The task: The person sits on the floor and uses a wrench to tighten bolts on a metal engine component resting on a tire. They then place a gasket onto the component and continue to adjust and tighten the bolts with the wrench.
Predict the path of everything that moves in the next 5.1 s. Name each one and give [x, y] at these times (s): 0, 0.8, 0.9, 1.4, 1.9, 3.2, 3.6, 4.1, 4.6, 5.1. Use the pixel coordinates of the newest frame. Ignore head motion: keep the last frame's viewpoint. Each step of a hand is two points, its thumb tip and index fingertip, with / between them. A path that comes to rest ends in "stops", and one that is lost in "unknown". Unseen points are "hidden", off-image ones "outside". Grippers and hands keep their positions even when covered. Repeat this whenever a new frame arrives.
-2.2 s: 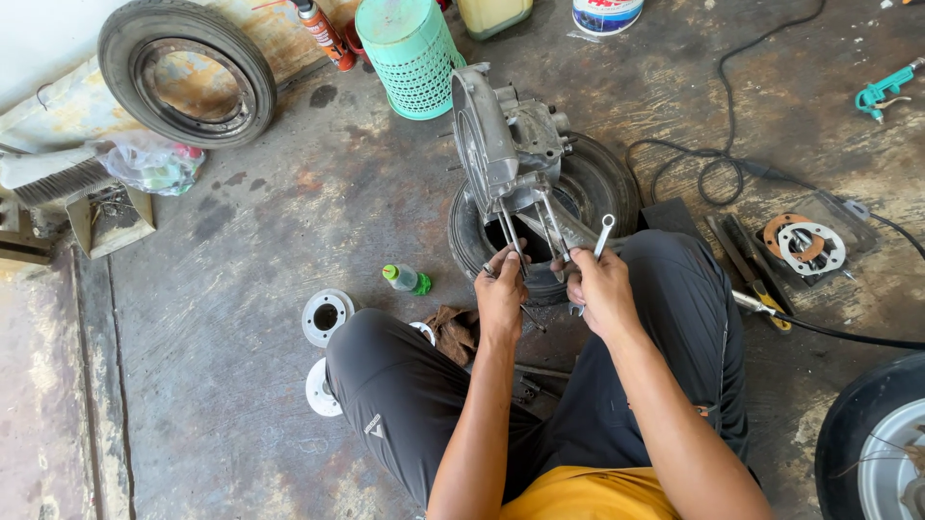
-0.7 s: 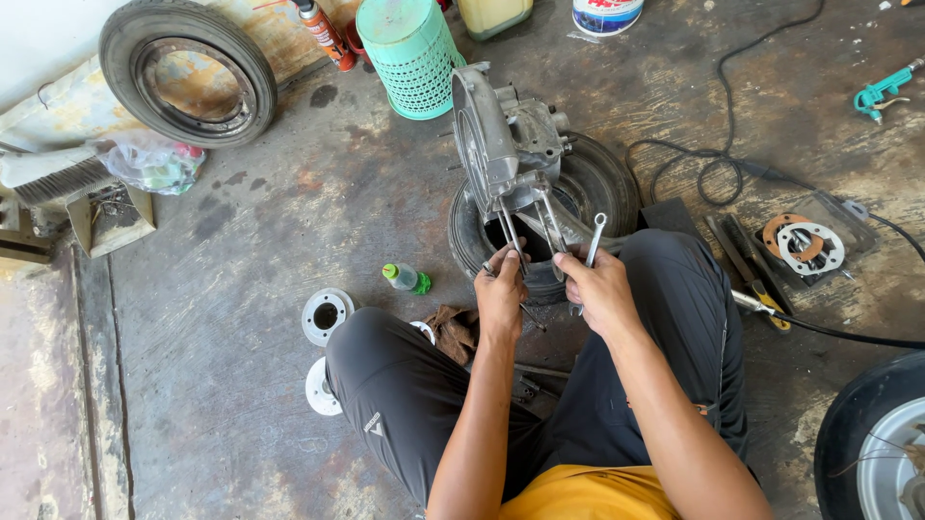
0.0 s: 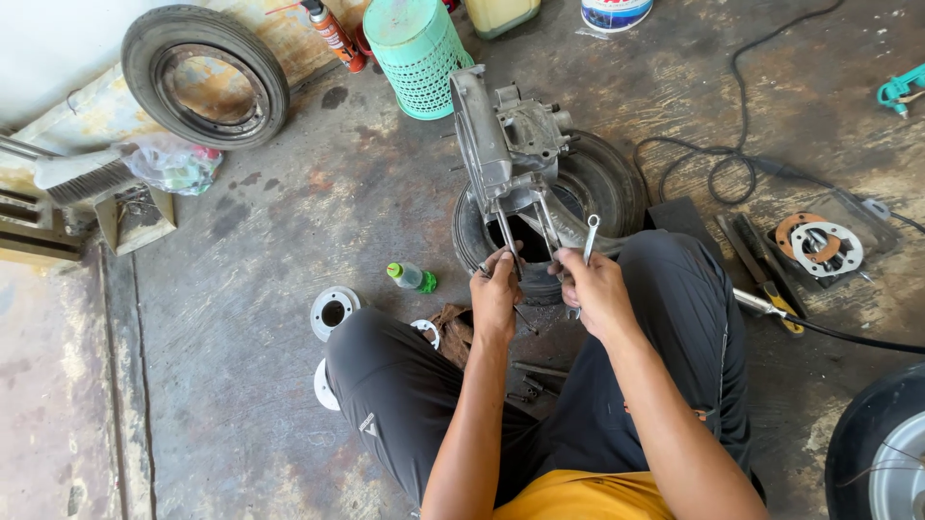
silver ring wrench: [587, 256] [596, 251] [592, 252] [599, 261] [479, 276] [498, 302] [482, 291] [519, 323] stops
silver combination wrench: [510, 303] [508, 305] [507, 304] [507, 321] [467, 347] [479, 360] [479, 360] [479, 360] [479, 360] hidden
grey metal ring gasket: [423, 335] [423, 335] [423, 335] [423, 335] [423, 335] [411, 313] [430, 315] [446, 292] [505, 317] [545, 295]
left hand: [507, 258]/[515, 246] [505, 256]/[512, 246] [506, 255]/[513, 244] [517, 272]/[526, 275] [469, 290]/[470, 295] [406, 320]/[394, 325] [411, 325]/[406, 331] [422, 299]/[418, 298] [487, 324]/[481, 324] [522, 318]/[517, 314]
right hand: [555, 251]/[557, 260] [564, 247]/[564, 250] [559, 252]/[561, 250] [553, 260]/[563, 273] [476, 295]/[483, 281] [503, 311]/[506, 302] [478, 310]/[479, 301] [474, 289]/[477, 276] [536, 310]/[530, 303] [579, 288]/[574, 283]

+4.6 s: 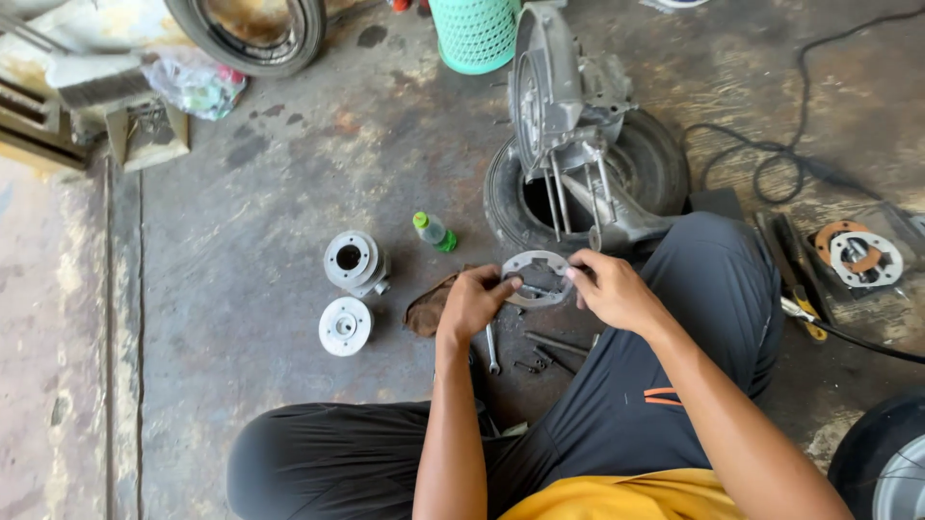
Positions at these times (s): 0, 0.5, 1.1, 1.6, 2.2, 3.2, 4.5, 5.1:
grey metal ring gasket: [538, 279] [589, 261] [600, 241] [598, 234] [596, 234] [593, 231] [599, 224] [592, 228]
left hand: [519, 284]/[512, 282] [558, 281]/[554, 276] [562, 261]/[559, 258] [557, 254]/[555, 255] [555, 253]/[554, 254] [551, 244]/[550, 240] [562, 231]/[560, 225] [587, 237]/[579, 224]
right hand: [575, 274]/[568, 267] [624, 256]/[619, 251] [630, 237]/[624, 233] [627, 226]/[619, 222] [628, 226]/[618, 220] [630, 228]/[620, 222] [627, 225]/[619, 219] [620, 226]/[613, 220]

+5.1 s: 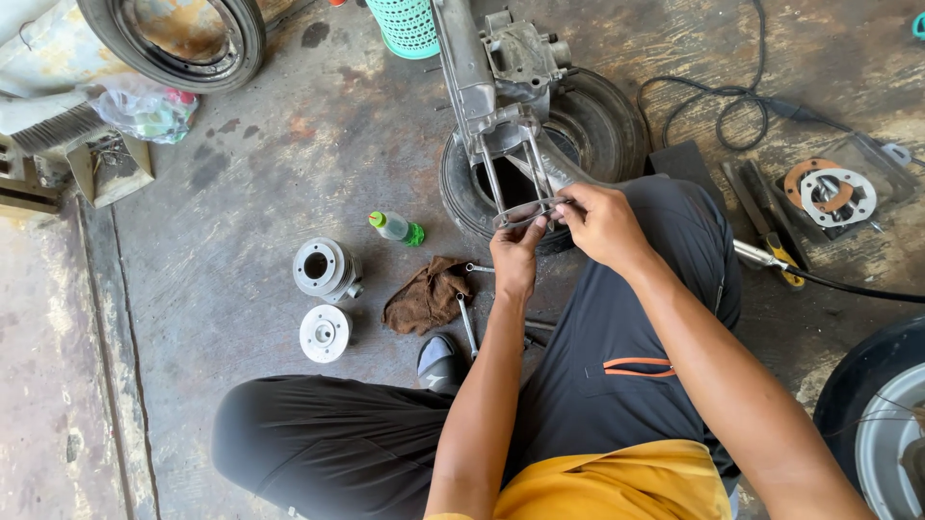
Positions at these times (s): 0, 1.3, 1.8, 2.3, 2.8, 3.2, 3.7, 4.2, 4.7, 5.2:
right hand: [564, 206]/[556, 201] [538, 157]/[531, 184] [537, 184]/[532, 189] [527, 188]/[531, 193] [530, 193]/[535, 189] [523, 207]/[537, 204] [526, 202]/[543, 210] [528, 203]/[547, 209] [551, 182]/[538, 171] [548, 182]/[542, 188]

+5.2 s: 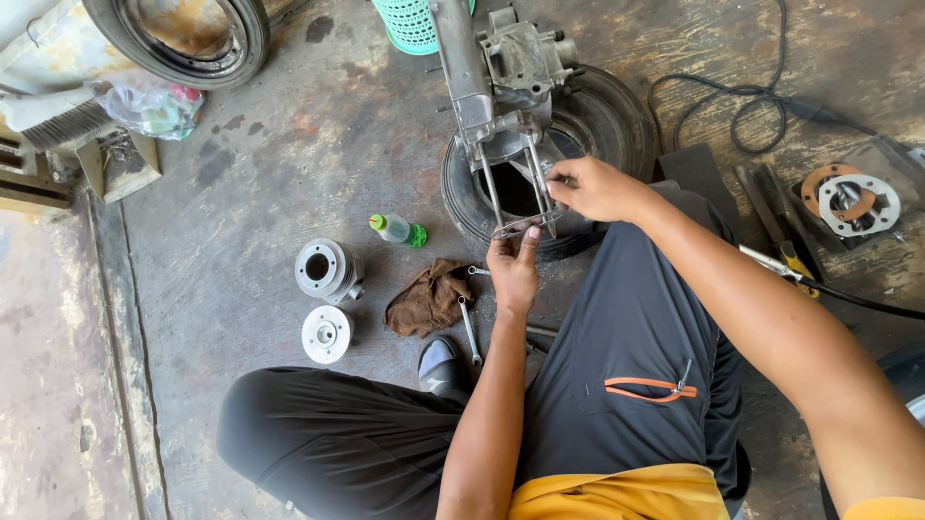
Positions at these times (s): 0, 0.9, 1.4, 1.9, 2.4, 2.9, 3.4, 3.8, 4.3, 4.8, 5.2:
grey metal ring gasket: [528, 222] [524, 224] [522, 222] [539, 218] [536, 213] [534, 222] [534, 222] [534, 222] [527, 214] [483, 238] [468, 252]
steel tubular socket wrench: [542, 329] [542, 329] [542, 329] [542, 329] [542, 329] [542, 329] [542, 329] [533, 317] [541, 286] [582, 279] [557, 282]
left hand: [537, 230]/[528, 227] [534, 228]/[524, 226] [514, 237]/[498, 224] [511, 234]/[500, 227] [509, 230]/[501, 223] [513, 239]/[489, 208] [421, 199]/[451, 183] [451, 212]/[469, 200] [510, 229]/[504, 227] [476, 251]/[476, 251] [468, 263]/[466, 263]
right hand: [554, 187]/[548, 192] [549, 199]/[546, 201] [591, 193]/[576, 184] [578, 221]/[572, 207] [573, 211]/[572, 200] [592, 248]/[604, 235] [564, 322]/[568, 310] [560, 325]/[557, 315] [560, 314]/[568, 305] [597, 285]/[618, 284] [579, 273]/[597, 279]

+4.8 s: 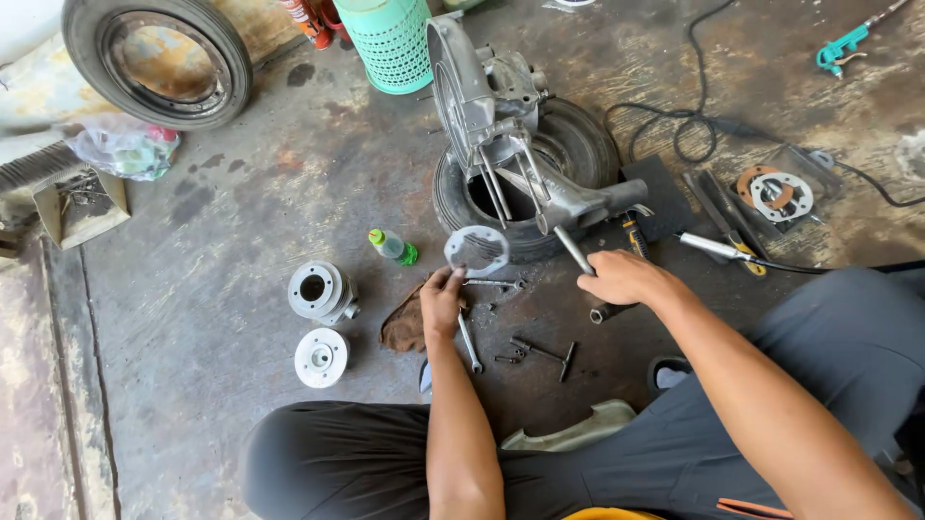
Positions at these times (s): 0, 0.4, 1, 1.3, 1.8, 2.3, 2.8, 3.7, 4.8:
grey metal engine casing: [494, 113] [494, 113] [494, 113] [494, 113] [500, 134] [480, 144] [479, 139] [474, 135] [465, 145]
grey metal ring gasket: [477, 251] [456, 271] [461, 305] [465, 317] stops
steel tubular socket wrench: [582, 263] [571, 258] [561, 250] [550, 232] [551, 215] [526, 231] [522, 230] [495, 213] [495, 224]
left hand: [463, 271]/[462, 272] [449, 290]/[446, 291] [443, 294]/[443, 311] [470, 209]/[467, 228] [522, 210]/[492, 194] [484, 231]/[475, 217] [465, 165]/[407, 138] [442, 127]/[385, 108] [429, 147]/[371, 136]
right hand: [582, 284]/[597, 285] [569, 270]/[582, 278] [555, 270]/[566, 276] [544, 251]/[553, 257] [534, 230]/[533, 243] [529, 234]/[523, 242] [528, 229]/[514, 241] [528, 274]/[507, 217] [498, 290]/[516, 290]

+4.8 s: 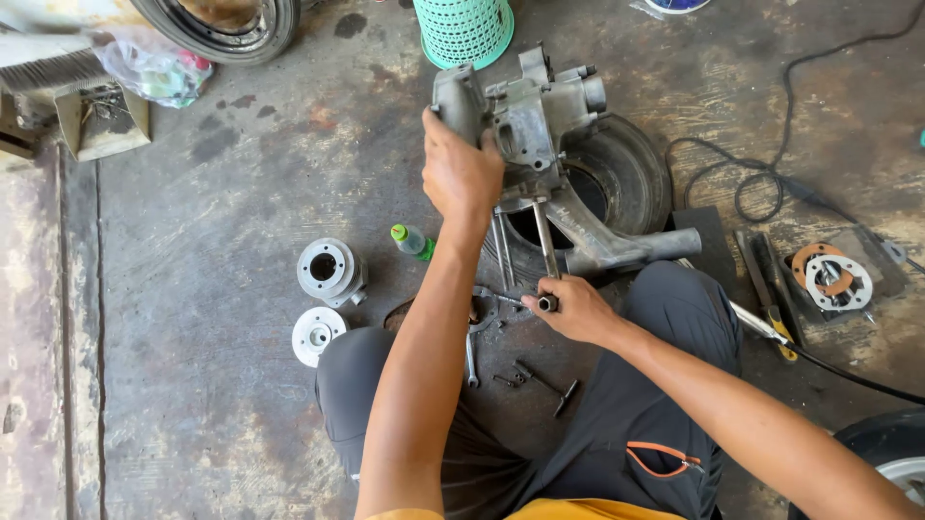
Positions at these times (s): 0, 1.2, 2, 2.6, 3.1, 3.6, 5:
grey metal engine casing: [528, 139] [502, 167] [509, 160] [506, 167] [498, 166] [502, 170] [512, 167]
steel tubular socket wrench: [548, 253] [523, 265] [517, 263] [513, 268] [511, 266] [513, 267] [516, 273]
left hand: [487, 132]/[425, 108] [422, 168]/[375, 164] [418, 166]/[382, 189] [416, 163]/[382, 186] [410, 171]/[379, 196] [416, 173]/[379, 193] [433, 171]/[387, 186]
right hand: [526, 300]/[544, 302] [518, 318]/[528, 310] [506, 320]/[521, 321] [506, 322]/[516, 317] [504, 319]/[515, 318] [504, 322]/[514, 319] [511, 332]/[520, 329]

